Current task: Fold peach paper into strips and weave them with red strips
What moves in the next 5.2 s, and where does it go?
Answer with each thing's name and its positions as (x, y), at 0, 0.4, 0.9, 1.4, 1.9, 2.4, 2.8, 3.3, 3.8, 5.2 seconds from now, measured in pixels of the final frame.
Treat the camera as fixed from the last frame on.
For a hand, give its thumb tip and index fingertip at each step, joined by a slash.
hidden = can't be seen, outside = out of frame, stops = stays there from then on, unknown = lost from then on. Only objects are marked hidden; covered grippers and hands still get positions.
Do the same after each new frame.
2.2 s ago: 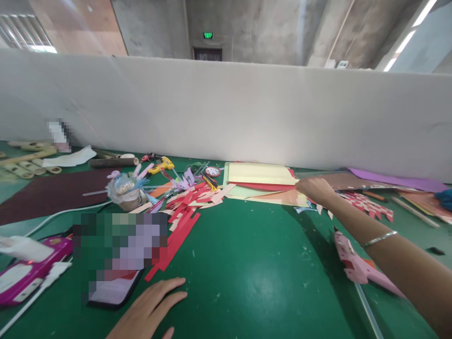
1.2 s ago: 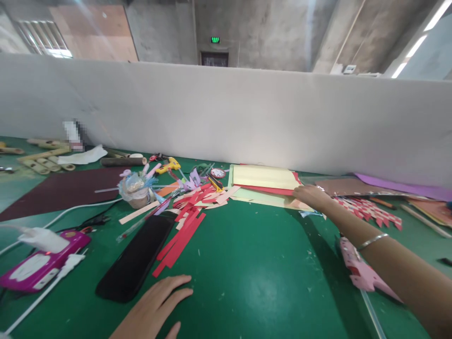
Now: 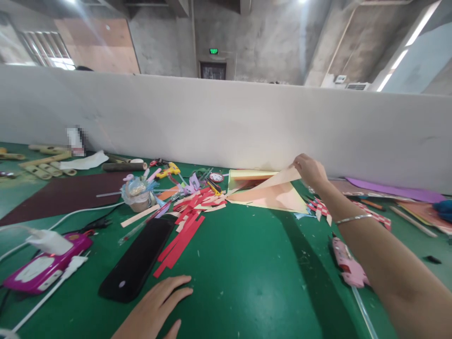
peach paper sheet: (272, 184) (280, 191) (287, 203) (295, 215) (281, 210) (277, 207) (271, 204) (265, 207) (271, 216) (255, 288)
light green paper sheet: (249, 197) (249, 197) (249, 197) (270, 200) (268, 196) (264, 188) (265, 194) (253, 191) hidden (265, 204)
left hand: (174, 314)/(193, 289) (175, 316)/(193, 291) (266, 243)/(268, 236) (270, 219)/(269, 213) (269, 212)/(269, 201) (271, 213)/(267, 201) (261, 210)/(262, 203) (265, 205)/(264, 203) (284, 230)/(282, 233) (160, 249)/(151, 223)
right hand: (296, 163)/(294, 166) (295, 172)/(293, 176) (304, 205)/(304, 209) (283, 213)/(280, 206) (278, 204)/(277, 199) (279, 197)/(279, 193) (274, 201)/(270, 195) (268, 201)/(268, 195) unknown

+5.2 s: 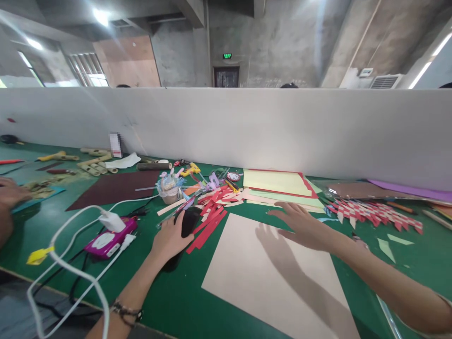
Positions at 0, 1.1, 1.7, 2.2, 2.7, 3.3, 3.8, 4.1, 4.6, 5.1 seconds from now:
peach paper sheet: (275, 273) (275, 273) (275, 273) (275, 273) (267, 277) (264, 278) (247, 245) (271, 288) (275, 291) (269, 282)
left hand: (191, 232)/(182, 212) (164, 252)/(160, 226) (166, 252)/(160, 225) (163, 240)/(159, 224) (219, 294)/(230, 253) (224, 265)/(224, 226) (218, 242)/(223, 239) (213, 267)/(206, 285) (213, 297)/(224, 298) (219, 266)/(215, 246)
right hand: (281, 229)/(270, 216) (281, 301)/(276, 270) (284, 297)/(280, 261) (284, 278)/(285, 242) (290, 275)/(283, 250) (295, 268)/(284, 260) (304, 277)/(294, 264) (336, 273)/(369, 239) (358, 327)/(340, 323) (325, 291)/(347, 319)

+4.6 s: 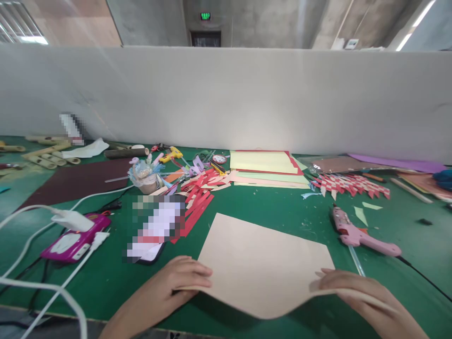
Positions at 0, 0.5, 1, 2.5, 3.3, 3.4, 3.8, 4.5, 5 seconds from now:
peach paper sheet: (263, 268) (257, 261) (257, 259) (257, 240) (251, 258) (251, 258) (250, 258) (249, 247) (252, 241)
left hand: (198, 288)/(211, 286) (203, 256)/(200, 234) (204, 253)/(205, 236) (302, 228)/(280, 241) (296, 219)/(271, 245) (296, 219)/(270, 245) (294, 218)/(272, 243) (262, 221)/(253, 240) (261, 219)/(249, 235)
right hand: (338, 292)/(322, 290) (309, 263)/(328, 285) (308, 262)/(318, 275) (309, 245)/(300, 221) (322, 226)/(309, 241) (326, 224)/(309, 240) (329, 221)/(316, 242) (330, 213)/(320, 236) (340, 216)/(329, 233)

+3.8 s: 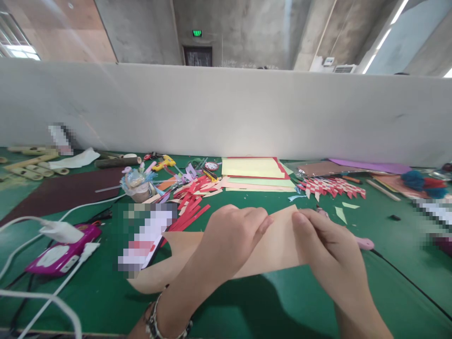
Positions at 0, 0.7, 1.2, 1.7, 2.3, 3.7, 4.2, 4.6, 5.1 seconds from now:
peach paper sheet: (237, 256) (236, 245) (239, 239) (234, 262) (240, 267) (243, 258) (240, 258) (239, 254) (236, 251)
left hand: (269, 216)/(252, 239) (244, 221)/(239, 239) (243, 219)/(235, 235) (238, 230)/(233, 247) (238, 241)/(225, 252) (234, 258)/(240, 239) (210, 277)/(221, 253) (215, 314)/(227, 268) (195, 322)/(206, 270)
right hand: (296, 217)/(290, 236) (298, 211)/(293, 231) (306, 213)/(300, 229) (277, 224)/(272, 215) (286, 236)/(286, 247) (247, 235)/(252, 244) (248, 235)/(254, 245) (247, 232)/(253, 242) (247, 228)/(253, 239)

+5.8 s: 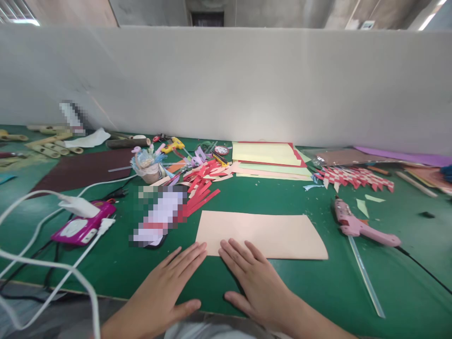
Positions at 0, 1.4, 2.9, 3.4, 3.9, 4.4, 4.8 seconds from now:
peach paper sheet: (258, 235) (258, 235) (229, 254) (245, 237) (258, 253) (287, 238) (271, 260)
left hand: (198, 300)/(209, 254) (203, 216)/(206, 211) (226, 216)/(209, 228) (245, 219)/(244, 223) (244, 212)/(237, 225) (192, 190)/(196, 192) (256, 231)/(246, 226)
right hand: (227, 298)/(219, 253) (297, 248)/(277, 243) (330, 210)/(330, 219) (283, 223)/(287, 237) (282, 220)/(297, 238) (314, 220)/(318, 235) (324, 226)/(314, 239)

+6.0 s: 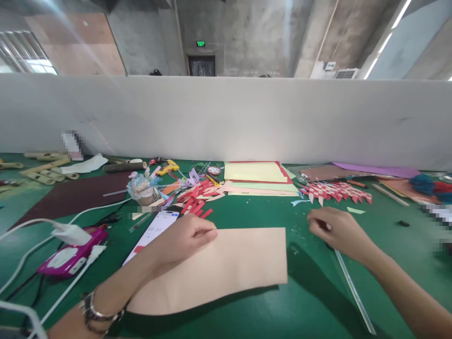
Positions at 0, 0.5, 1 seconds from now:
peach paper sheet: (219, 266) (233, 272) (246, 280)
left hand: (218, 234)/(201, 244) (234, 241)/(233, 249) (216, 240)/(214, 253)
right hand: (311, 222)/(311, 232) (255, 247)/(264, 258) (267, 248)/(281, 261)

